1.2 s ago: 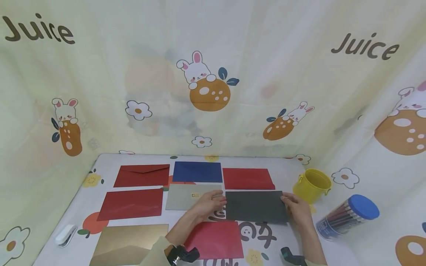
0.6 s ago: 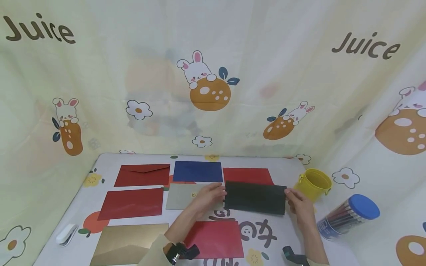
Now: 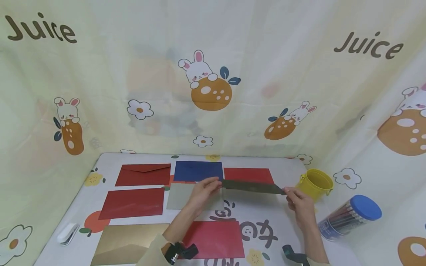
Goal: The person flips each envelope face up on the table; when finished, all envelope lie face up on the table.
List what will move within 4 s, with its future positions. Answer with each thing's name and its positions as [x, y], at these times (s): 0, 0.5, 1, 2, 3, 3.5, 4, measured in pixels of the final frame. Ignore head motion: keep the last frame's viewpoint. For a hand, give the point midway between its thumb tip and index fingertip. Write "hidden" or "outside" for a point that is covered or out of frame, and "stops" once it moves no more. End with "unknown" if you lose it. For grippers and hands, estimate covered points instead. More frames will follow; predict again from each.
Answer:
dark green envelope: [253, 187] [251, 191] [254, 199] [257, 203] stops
left hand: [225, 179] [228, 186] [232, 197] [234, 197] [210, 229] [206, 227] [185, 218]
right hand: [288, 187] [284, 192] [286, 201] [291, 203] [233, 228] stops

